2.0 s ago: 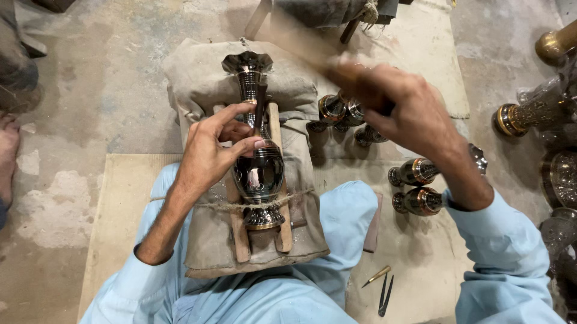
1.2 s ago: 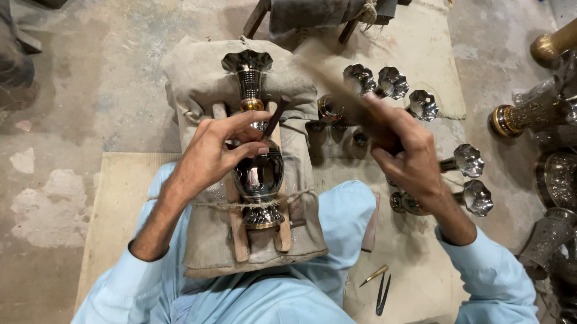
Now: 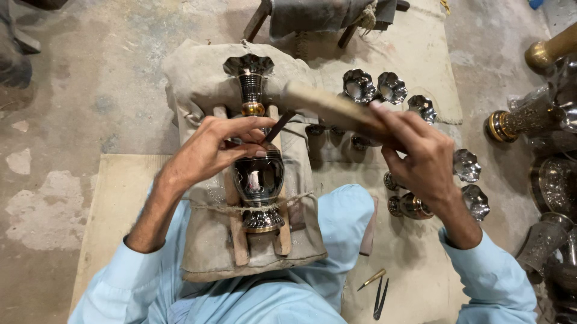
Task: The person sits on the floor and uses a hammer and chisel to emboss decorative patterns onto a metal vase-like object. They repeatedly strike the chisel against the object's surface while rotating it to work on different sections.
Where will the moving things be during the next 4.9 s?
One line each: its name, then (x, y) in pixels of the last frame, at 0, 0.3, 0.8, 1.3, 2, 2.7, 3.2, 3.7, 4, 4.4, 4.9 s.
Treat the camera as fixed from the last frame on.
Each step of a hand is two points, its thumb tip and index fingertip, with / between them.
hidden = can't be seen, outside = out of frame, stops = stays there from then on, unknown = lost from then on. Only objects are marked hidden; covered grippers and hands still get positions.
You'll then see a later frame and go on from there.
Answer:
flat wooden mallet stick: (356, 119) (357, 113) (334, 55) (294, 32) (325, 41) (314, 38) (304, 42) (331, 55) (342, 80) (326, 47) (327, 53)
dark metal chisel: (277, 129) (279, 130) (250, 113) (220, 120) (221, 117) (233, 115) (228, 116) (229, 117) (227, 116) (228, 116) (236, 110)
left hand: (263, 153)/(275, 119) (263, 153)/(274, 120) (254, 142)/(245, 106) (243, 145)/(219, 120) (243, 142)/(219, 115) (249, 144)/(231, 115) (248, 143)/(223, 115) (250, 145)/(225, 116) (250, 140)/(222, 113) (252, 141)/(222, 112) (254, 140)/(231, 109)
right hand: (384, 139)/(377, 104) (385, 140)/(377, 97) (367, 81)/(340, 35) (306, 34)/(254, 4) (334, 47)/(280, 22) (343, 52)/(307, 8) (345, 60)/(304, 23) (353, 61)/(303, 46) (347, 89)/(309, 74) (350, 61)/(299, 21) (358, 63)/(315, 25)

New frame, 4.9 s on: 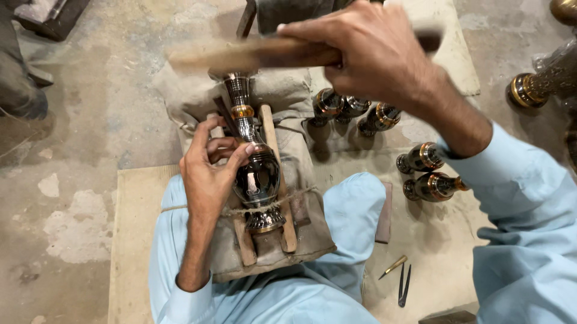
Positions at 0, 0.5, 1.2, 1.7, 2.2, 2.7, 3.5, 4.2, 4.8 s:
flat wooden mallet stick: (305, 51) (313, 57) (336, 111) (352, 138) (337, 153) (343, 68) (329, 86) (323, 82) (285, 60)
dark metal chisel: (228, 120) (249, 122) (270, 128) (285, 138) (243, 124) (252, 125) (247, 126) (244, 127) (230, 133)
left hand: (249, 147)/(223, 119) (258, 149)/(242, 115) (265, 155)/(264, 120) (268, 160)/(283, 130) (251, 148)/(239, 113) (253, 153)/(247, 116) (251, 153)/(240, 120) (251, 154)/(236, 123) (244, 157)/(226, 128)
right hand: (338, 56)/(288, 26) (367, 84)/(336, 38) (371, 140)/(353, 97) (369, 162)/(366, 129) (361, 173)/(341, 136) (363, 117)/(359, 68) (353, 102)/(314, 71) (340, 89)/(301, 65) (308, 62)/(255, 34)

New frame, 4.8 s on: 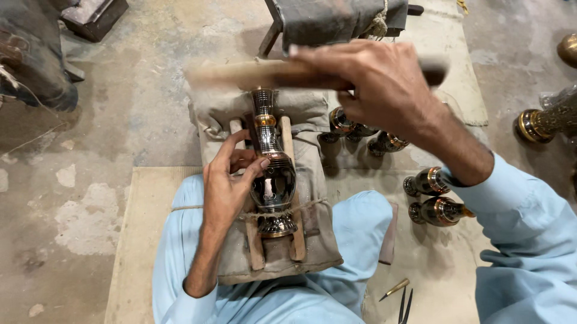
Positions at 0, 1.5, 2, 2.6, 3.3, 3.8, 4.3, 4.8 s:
flat wooden mallet stick: (317, 74) (329, 74) (346, 93) (347, 116) (361, 154) (361, 172) (322, 148) (303, 156)
dark metal chisel: (254, 137) (262, 134) (268, 133) (278, 138) (300, 157) (280, 162) (231, 171) (237, 181)
left hand: (265, 161)/(251, 132) (272, 158)/(258, 129) (273, 160)/(263, 128) (278, 164)/(270, 133) (283, 175)/(293, 148) (267, 165)/(287, 156) (234, 192)/(231, 163) (234, 202)/(237, 174)
right hand: (338, 78)/(294, 48) (361, 109)/(339, 58) (372, 118)/(351, 94) (386, 134)/(363, 94) (388, 173)/(383, 145) (378, 184)/(380, 164) (319, 178)/(308, 142) (304, 190)/(292, 139)

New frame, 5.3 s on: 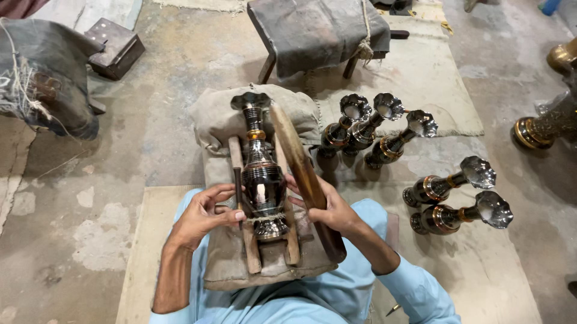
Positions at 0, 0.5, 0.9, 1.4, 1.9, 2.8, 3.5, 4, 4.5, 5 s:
flat wooden mallet stick: (305, 182) (352, 181) (334, 176) (348, 134) (342, 124) (328, 174) (328, 170) (336, 157) (322, 140) (324, 145)
dark metal chisel: (238, 195) (205, 166) (255, 147) (267, 149) (271, 152) (265, 152) (281, 165) (274, 164) (243, 163) (256, 161)
left hand: (240, 215)/(238, 187) (218, 187)/(205, 162) (256, 165)/(253, 136) (261, 168)/(266, 140) (261, 170)/(271, 142) (260, 170)/(267, 144) (269, 183)/(281, 155) (263, 183)/(272, 156) (255, 181)/(237, 160) (258, 180)/(253, 154)
right hand: (314, 215)/(298, 167) (321, 214)/(327, 198) (328, 205)/(331, 190) (336, 167)/(341, 152) (340, 159)/(343, 139) (349, 195)/(346, 176) (345, 197)/(341, 167) (353, 175)/(348, 144) (346, 142)/(314, 114) (353, 155)/(325, 127)

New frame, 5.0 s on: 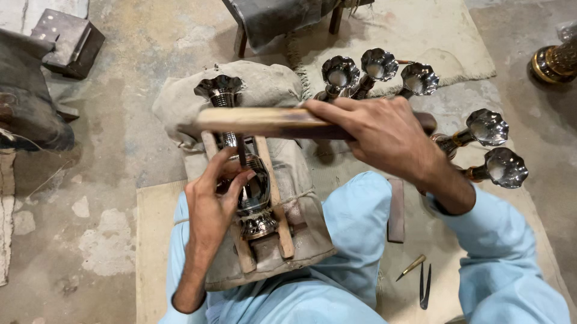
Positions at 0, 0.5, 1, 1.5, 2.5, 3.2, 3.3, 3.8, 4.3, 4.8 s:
flat wooden mallet stick: (314, 123) (332, 160) (322, 190) (336, 173) (349, 126) (331, 106) (302, 84) (271, 90) (255, 101) (326, 114)
dark metal chisel: (242, 153) (264, 150) (275, 156) (281, 161) (263, 146) (244, 145) (239, 145) (226, 155) (220, 159) (214, 158)
left hand: (248, 173)/(237, 146) (256, 171)/(267, 144) (263, 173)/(279, 144) (262, 178)/(279, 153) (257, 168)/(260, 138) (250, 168)/(240, 138) (246, 167)/(234, 139) (242, 170)/(219, 152) (240, 172)/(218, 158) (239, 170)/(210, 157)
right hand: (349, 130)/(312, 103) (354, 183)/(348, 153) (338, 210)/(326, 173) (348, 199)/(351, 166) (355, 159)/(360, 119) (352, 122)/(318, 88) (342, 108)/(309, 64) (310, 111)/(269, 65) (306, 112)/(254, 72) (332, 121)/(297, 100)

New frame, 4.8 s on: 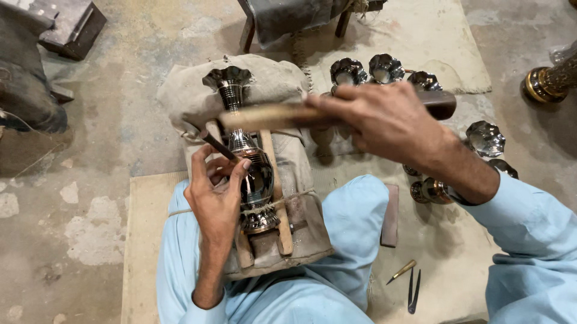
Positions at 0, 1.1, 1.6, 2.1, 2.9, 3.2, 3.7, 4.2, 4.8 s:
flat wooden mallet stick: (338, 112) (309, 85) (303, 86) (314, 95) (354, 88) (363, 83) (354, 109) (369, 131) (329, 164)
dark metal chisel: (221, 148) (225, 144) (229, 141) (244, 137) (266, 135) (268, 135) (282, 146) (283, 147) (270, 147)
left hand: (246, 161)/(217, 146) (247, 160)/(220, 143) (248, 160)/(222, 138) (253, 161)/(238, 132) (263, 161)/(261, 130) (264, 162)/(264, 129) (269, 166)/(279, 135) (268, 166)/(279, 137) (263, 173)/(266, 138)
right hand: (343, 120)/(310, 96) (332, 80)/(279, 60) (334, 85)/(288, 56) (341, 107)/(317, 72) (361, 139)/(366, 83) (359, 146)/(372, 97) (349, 162)/(355, 139) (352, 174)/(359, 155) (352, 185)/(340, 153)

